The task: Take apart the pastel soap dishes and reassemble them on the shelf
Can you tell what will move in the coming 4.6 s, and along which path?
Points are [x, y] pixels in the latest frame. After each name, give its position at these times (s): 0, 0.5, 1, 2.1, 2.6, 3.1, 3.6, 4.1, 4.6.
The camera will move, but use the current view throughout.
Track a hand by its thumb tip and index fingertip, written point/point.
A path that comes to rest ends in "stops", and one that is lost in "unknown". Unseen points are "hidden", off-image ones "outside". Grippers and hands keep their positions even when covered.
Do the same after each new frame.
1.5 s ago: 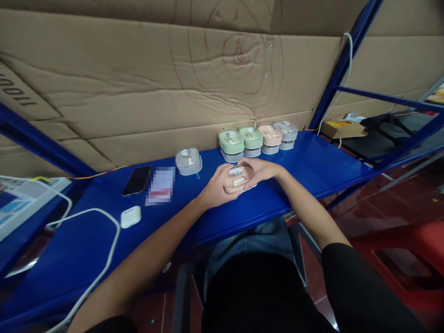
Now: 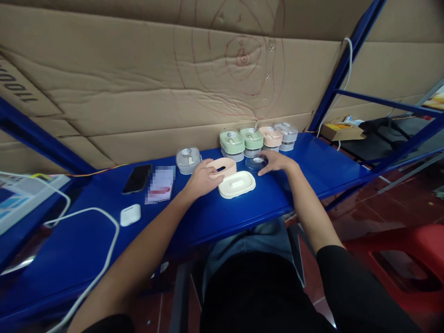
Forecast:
peach soap dish: [221, 168] [218, 168] [238, 176] [239, 181] [238, 180] [238, 180] [231, 178] stops
clear plastic lid: [257, 164] [256, 164] [258, 164] [254, 157] [238, 172] [237, 173] [231, 173] stops
left hand: [222, 176]/[218, 176] [221, 176]/[216, 176] [237, 186]/[234, 182] [235, 194]/[236, 169] [240, 195]/[226, 160] [238, 194]/[229, 167] [232, 193]/[228, 166] stops
right hand: [258, 176]/[254, 158] [257, 176]/[254, 158] [257, 176]/[254, 158] [253, 170]/[249, 153] [240, 188]/[231, 166] [240, 190]/[229, 167] [232, 190]/[227, 166] stops

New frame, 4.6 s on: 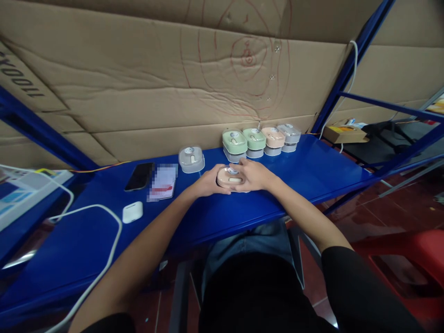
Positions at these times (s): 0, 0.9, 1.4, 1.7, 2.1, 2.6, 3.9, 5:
peach soap dish: [231, 179] [233, 172] [219, 164] [217, 160] [215, 156] stops
grey soap dish: [191, 159] [191, 159] [191, 159] [191, 159] [191, 159] [193, 162] [242, 183] [223, 170]
clear plastic lid: [232, 173] [233, 166] [219, 158] [217, 154] [215, 150] stops
clear plastic lid: hidden hidden hidden hidden hidden hidden [244, 172] [260, 166]
left hand: [231, 193]/[228, 168] [220, 178]/[217, 162] [220, 171]/[214, 165] [214, 169]/[215, 167] [209, 165]/[208, 157] [205, 163]/[190, 156] [241, 197]/[235, 168] [226, 178]/[218, 177]
right hand: [232, 189]/[229, 168] [230, 184]/[231, 160] [233, 173]/[229, 161] [230, 177]/[228, 171] [228, 180]/[224, 173] [229, 180]/[226, 174] [246, 184]/[238, 164] [262, 177]/[258, 158]

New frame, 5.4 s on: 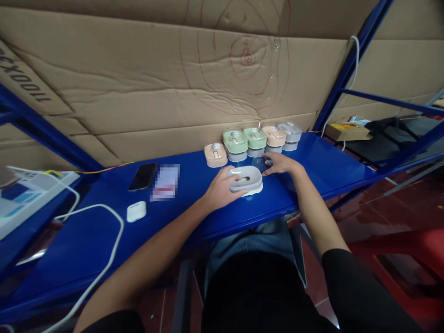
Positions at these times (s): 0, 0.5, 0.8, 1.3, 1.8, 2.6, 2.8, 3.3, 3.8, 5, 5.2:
peach soap dish: [215, 155] [215, 155] [215, 155] [215, 155] [215, 155] [215, 155] [215, 155] [219, 158] [223, 161] [198, 165] [197, 164]
grey soap dish: [245, 179] [247, 180] [243, 180] [242, 181] [242, 181] [215, 150] [206, 142] [213, 144] [213, 145] [192, 148] [191, 148]
grey soap dish: [289, 131] [289, 131] [289, 131] [289, 131] [289, 131] [289, 131] [289, 131] [289, 131] [289, 131] [275, 135] [275, 133]
grey soap dish: [290, 146] [290, 146] [290, 146] [290, 146] [290, 146] [290, 146] [290, 146] [290, 146] [290, 146] [276, 149] [276, 145]
peach soap dish: [274, 136] [274, 136] [274, 136] [274, 136] [274, 136] [274, 136] [274, 136] [274, 136] [274, 136] [257, 139] [257, 139]
green soap dish: [235, 142] [235, 142] [235, 142] [235, 142] [235, 142] [235, 142] [235, 142] [235, 142] [235, 142] [215, 145] [215, 144]
green soap dish: [255, 138] [255, 138] [255, 138] [255, 138] [255, 138] [255, 138] [255, 138] [255, 138] [255, 138] [237, 142] [237, 141]
grey soap dish: [237, 156] [237, 156] [237, 156] [237, 156] [237, 156] [237, 156] [237, 156] [237, 156] [237, 156] [219, 161] [217, 160]
grey soap dish: [256, 153] [256, 153] [256, 153] [256, 153] [256, 153] [256, 153] [256, 153] [256, 153] [256, 153] [239, 157] [239, 156]
grey soap dish: [274, 149] [274, 149] [274, 149] [274, 149] [274, 149] [274, 149] [274, 149] [274, 149] [274, 149] [257, 154] [257, 153]
clear plastic lid: [262, 165] [260, 158] [244, 174] [242, 176] [242, 176] [214, 145] [204, 137] [212, 141] [212, 140] hidden hidden
left hand: [244, 191]/[241, 181] [244, 193]/[240, 168] [245, 194]/[230, 162] [244, 195]/[235, 165] [244, 197]/[236, 166] [221, 163]/[196, 143] [214, 149]/[188, 137] [223, 152]/[200, 139] [214, 145]/[201, 142] [184, 141]/[176, 145] [194, 141]/[178, 134]
right hand: [263, 176]/[259, 157] [257, 171]/[254, 154] [245, 190]/[233, 167] [244, 191]/[231, 171] [244, 193]/[230, 172] [254, 168]/[252, 157] [252, 168]/[252, 161] [252, 162]/[254, 159] [313, 128]/[302, 129] [277, 134]/[283, 128] [268, 139]/[284, 125]

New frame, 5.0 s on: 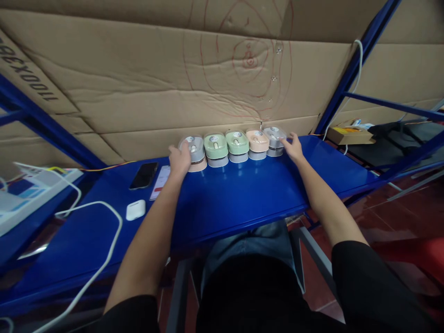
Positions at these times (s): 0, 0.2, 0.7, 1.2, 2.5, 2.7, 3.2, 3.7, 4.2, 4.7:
grey soap dish: [275, 137] [276, 136] [279, 134] [249, 166] [243, 176] [233, 166] [228, 168] [248, 180] stops
clear plastic lid: hidden hidden [279, 130] [248, 161] [267, 164] [266, 166] [266, 167] [265, 166] [250, 172] [250, 175]
left hand: [185, 141]/[178, 146] [194, 141]/[179, 134] [238, 168]/[238, 163] [238, 178]/[232, 157] [243, 182]/[242, 179] [234, 174]/[231, 175] [229, 175]/[223, 175] [246, 193]/[244, 182] [249, 194]/[236, 161] [250, 194]/[239, 167]
right hand: [278, 137]/[285, 131] [269, 141]/[285, 127] [276, 137]/[287, 127] [262, 172]/[250, 155] [266, 174]/[261, 159] [267, 178]/[260, 160] [266, 178]/[259, 159] [266, 178]/[259, 160] [253, 185]/[245, 164] [250, 193]/[238, 170]

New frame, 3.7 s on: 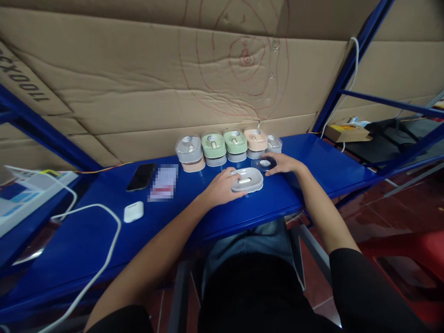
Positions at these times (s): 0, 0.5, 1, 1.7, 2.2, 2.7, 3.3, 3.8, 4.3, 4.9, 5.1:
grey soap dish: [247, 179] [249, 180] [248, 179] [245, 179] [255, 177] [300, 148] [286, 142] stops
grey soap dish: [274, 145] [274, 145] [274, 145] [274, 145] [274, 145] [274, 145] [274, 145] [273, 148] [264, 160] [250, 181] [251, 181]
clear plastic lid: [264, 165] [249, 171] [249, 174] [246, 175] [257, 173] [299, 145] [286, 138] hidden hidden hidden hidden
clear plastic lid: hidden hidden hidden hidden hidden hidden hidden hidden hidden [253, 164] [264, 156]
left hand: [245, 192]/[243, 181] [249, 194]/[235, 160] [249, 194]/[238, 167] [247, 194]/[234, 160] [247, 192]/[239, 165] [246, 188]/[241, 166] [246, 188]/[241, 166] [246, 188]/[242, 167] [246, 188]/[241, 166] [248, 195]/[240, 161] [248, 195]/[248, 171]
right hand: [265, 176]/[258, 159] [253, 184]/[244, 163] [250, 192]/[237, 169] [246, 194]/[237, 169] [257, 189]/[251, 167] [301, 143]/[305, 140] [288, 134]/[296, 132] [268, 142]/[267, 146] unknown

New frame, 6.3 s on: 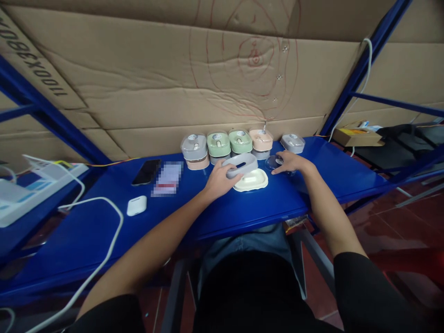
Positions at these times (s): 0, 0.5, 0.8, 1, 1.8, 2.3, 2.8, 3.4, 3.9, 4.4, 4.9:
grey soap dish: [241, 166] [253, 179] [253, 178] [251, 179] [286, 165] [280, 151] [279, 150] stops
peach soap dish: [262, 140] [262, 140] [262, 140] [262, 140] [262, 140] [262, 140] [261, 139] [268, 136] [242, 168] [250, 179] [251, 176]
clear plastic lid: [275, 163] [275, 161] [268, 157] [251, 173] [285, 161] [280, 147] hidden hidden hidden hidden hidden
clear plastic lid: hidden hidden hidden hidden hidden hidden hidden [268, 131] [242, 161] [251, 169] [266, 158]
left hand: [241, 176]/[237, 170] [250, 191]/[248, 171] [251, 193]/[241, 159] [251, 194]/[240, 159] [251, 188]/[242, 165] [251, 189]/[244, 167] [251, 190]/[246, 169] [250, 189]/[245, 169] [239, 166]/[230, 155] [249, 190]/[241, 162] [248, 184]/[250, 180]
right hand: [271, 174]/[272, 158] [271, 172]/[273, 158] [265, 170]/[259, 151] [251, 190]/[239, 165] [284, 160]/[286, 155] [277, 143]/[277, 142] [263, 141]/[268, 128] [264, 143]/[273, 127] [253, 181]/[240, 157] [255, 182]/[244, 163] [262, 169]/[262, 156]

